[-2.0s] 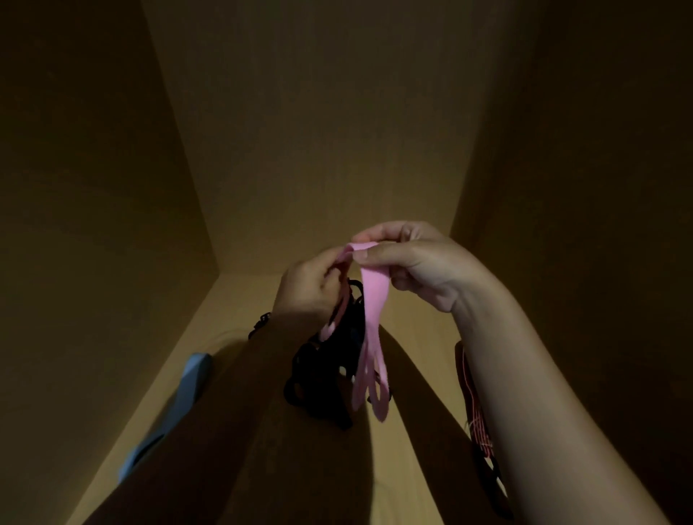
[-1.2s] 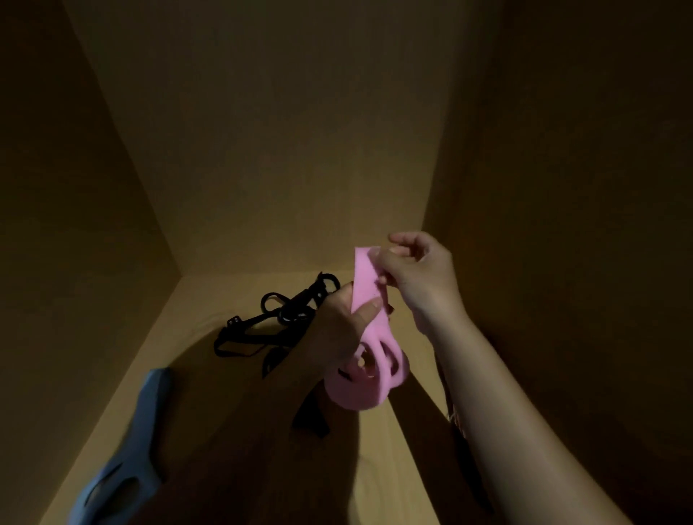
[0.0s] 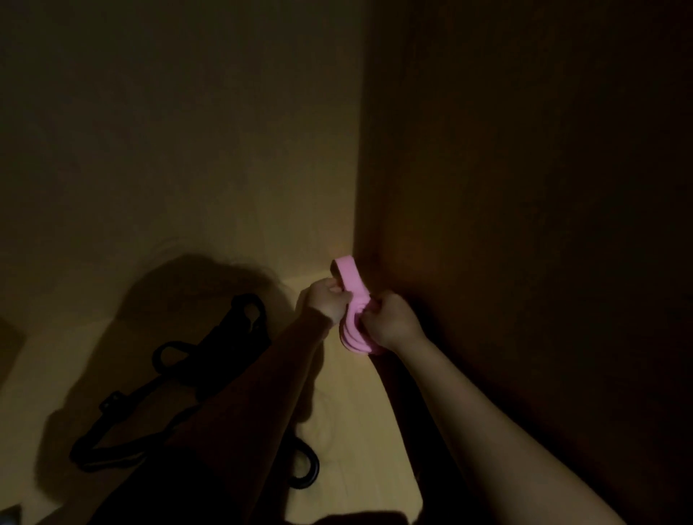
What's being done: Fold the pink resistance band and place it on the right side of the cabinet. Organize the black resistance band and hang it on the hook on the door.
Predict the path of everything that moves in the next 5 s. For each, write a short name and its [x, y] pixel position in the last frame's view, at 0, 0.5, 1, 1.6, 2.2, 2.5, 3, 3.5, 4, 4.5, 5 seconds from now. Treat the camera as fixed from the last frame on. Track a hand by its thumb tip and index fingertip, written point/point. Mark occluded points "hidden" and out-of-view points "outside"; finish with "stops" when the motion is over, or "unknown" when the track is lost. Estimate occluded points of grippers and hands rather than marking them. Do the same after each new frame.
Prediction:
black resistance band with hooks: [211, 368] [211, 368] [211, 368] [234, 411] [214, 467] [198, 444] [162, 393] [190, 356] [193, 375] [192, 357] [176, 341]
left hand: [350, 294]/[342, 286] [286, 326]/[290, 324] [227, 439]/[211, 394] [231, 457]/[228, 391] [204, 391]/[210, 386] [132, 348]/[168, 346] outside [23, 248]/[77, 252] [81, 339]/[82, 311] outside/[12, 240] [81, 345]/[95, 322]
right hand: [364, 311]/[367, 308] [295, 338]/[301, 340] [251, 409]/[255, 372] [269, 444]/[264, 462] [220, 420]/[211, 398] [208, 405]/[196, 380] [35, 397]/[37, 401] [29, 228]/[18, 155] [5, 305]/outside [106, 304]/[112, 321] [19, 148]/[6, 162]

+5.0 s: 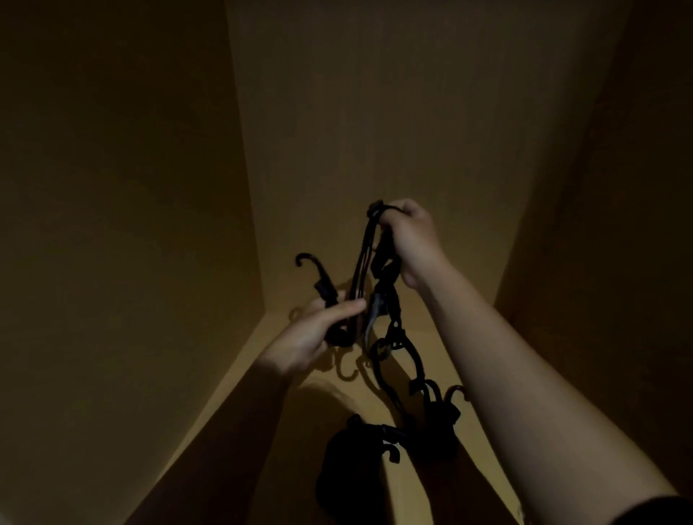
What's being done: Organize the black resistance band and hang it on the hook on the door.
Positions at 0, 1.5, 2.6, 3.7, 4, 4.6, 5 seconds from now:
black resistance band with hooks: [384, 325] [378, 357] [365, 317] [360, 367] [364, 371] [355, 375] [355, 392]
left hand: [369, 299]/[370, 293] [363, 279]/[361, 286] [385, 219]/[385, 222] [342, 260]/[346, 268] [333, 267]/[340, 274] [325, 281]/[332, 292] [323, 270]/[328, 281]
right hand: [379, 214]/[379, 218] [390, 242]/[389, 234] [368, 198]/[363, 211] [361, 398]/[354, 410] [381, 398]/[383, 387] [357, 391]/[365, 374] [364, 375]/[359, 374]

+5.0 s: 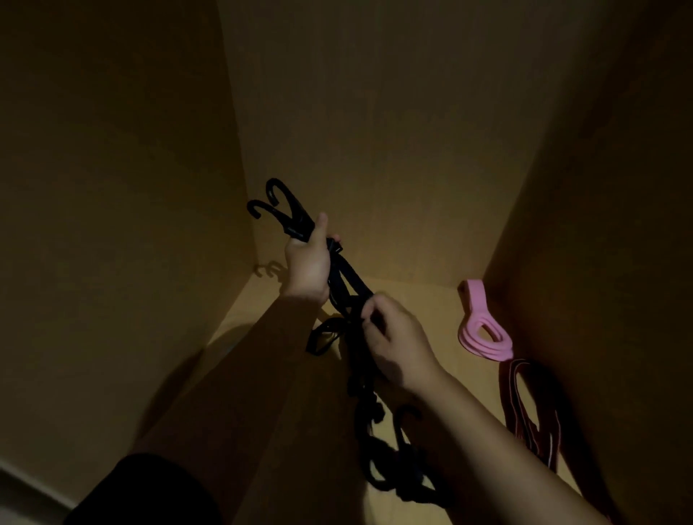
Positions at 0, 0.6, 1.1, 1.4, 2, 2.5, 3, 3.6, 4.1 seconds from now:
black resistance band with hooks: [355, 336] [381, 275] [442, 319] [515, 423] hidden hidden hidden hidden hidden
left hand: [323, 214]/[327, 227] [406, 178]/[424, 186] [509, 202]/[491, 212] [522, 220]/[525, 240] outside unknown
right hand: [365, 320]/[360, 318] [439, 119]/[440, 98] [453, 112]/[430, 128] [646, 428]/[482, 290] unknown

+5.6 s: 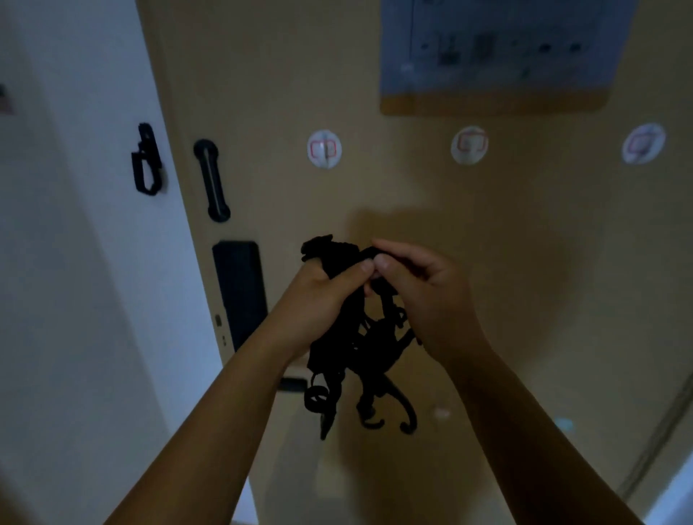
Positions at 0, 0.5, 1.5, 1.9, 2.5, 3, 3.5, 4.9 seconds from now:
black resistance band with hooks: [384, 330] [391, 89] outside outside outside outside outside hidden
black resistance band with hooks: [336, 325] [332, 113] outside outside outside outside outside [462, 427]
left hand: [375, 256]/[379, 286] [360, 20]/[370, 29] outside outside outside outside outside [450, 365]/[476, 375]
right hand: [377, 256]/[367, 239] [372, 17]/[363, 5] outside outside outside outside outside [461, 386]/[462, 385]

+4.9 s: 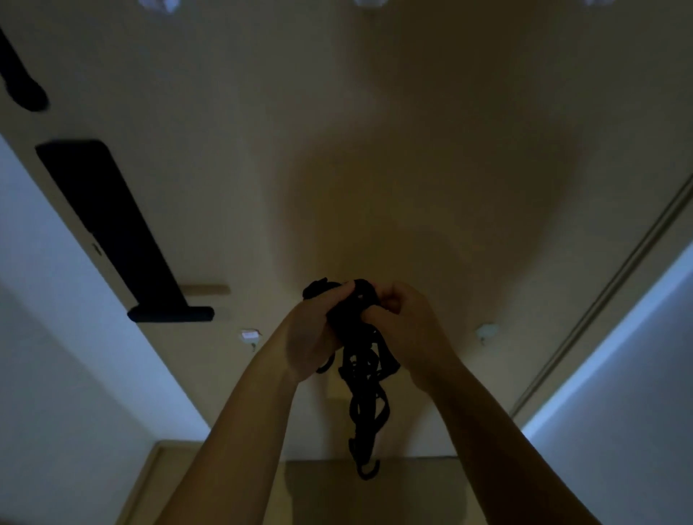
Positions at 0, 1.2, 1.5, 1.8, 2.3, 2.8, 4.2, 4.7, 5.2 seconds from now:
black resistance band with hooks: hidden hidden hidden hidden hidden [378, 343] [344, 353] [354, 350] [369, 261]
black resistance band with hooks: [360, 352] [349, 363] [346, 372] [347, 381] [339, 332] [338, 398] [294, 407] [288, 396] [309, 302]
left hand: [351, 284]/[379, 293] [359, 369]/[368, 371] [370, 382]/[375, 379] [352, 358]/[368, 346] [365, 345]/[367, 312] [339, 336]/[343, 349] [344, 358]/[341, 356] [318, 318]/[322, 325] [327, 210]/[345, 227]
right hand: [360, 308]/[363, 306] [344, 335]/[340, 349] [347, 346]/[339, 345] [351, 343]/[352, 346] [328, 335]/[341, 335] [399, 289]/[396, 298] [336, 365]/[326, 310] [341, 326]/[336, 326] [339, 209]/[343, 213]

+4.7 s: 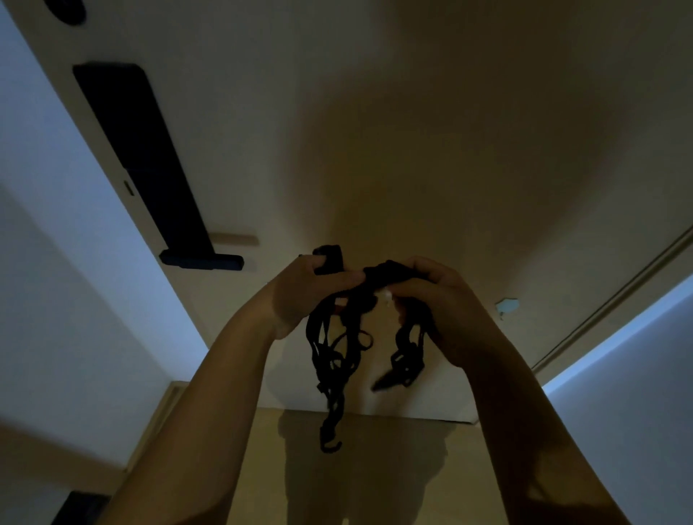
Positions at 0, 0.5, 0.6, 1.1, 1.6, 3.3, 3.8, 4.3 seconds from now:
black resistance band with hooks: [401, 308] [434, 217] [428, 194] outside outside hidden hidden hidden
black resistance band with hooks: [330, 346] [363, 256] [363, 240] [351, 67] outside hidden hidden outside
left hand: [362, 274]/[368, 281] [391, 160]/[408, 181] [378, 116]/[406, 125] outside outside unknown
right hand: [387, 284]/[384, 283] [403, 161]/[409, 165] [401, 138]/[410, 136] outside outside unknown

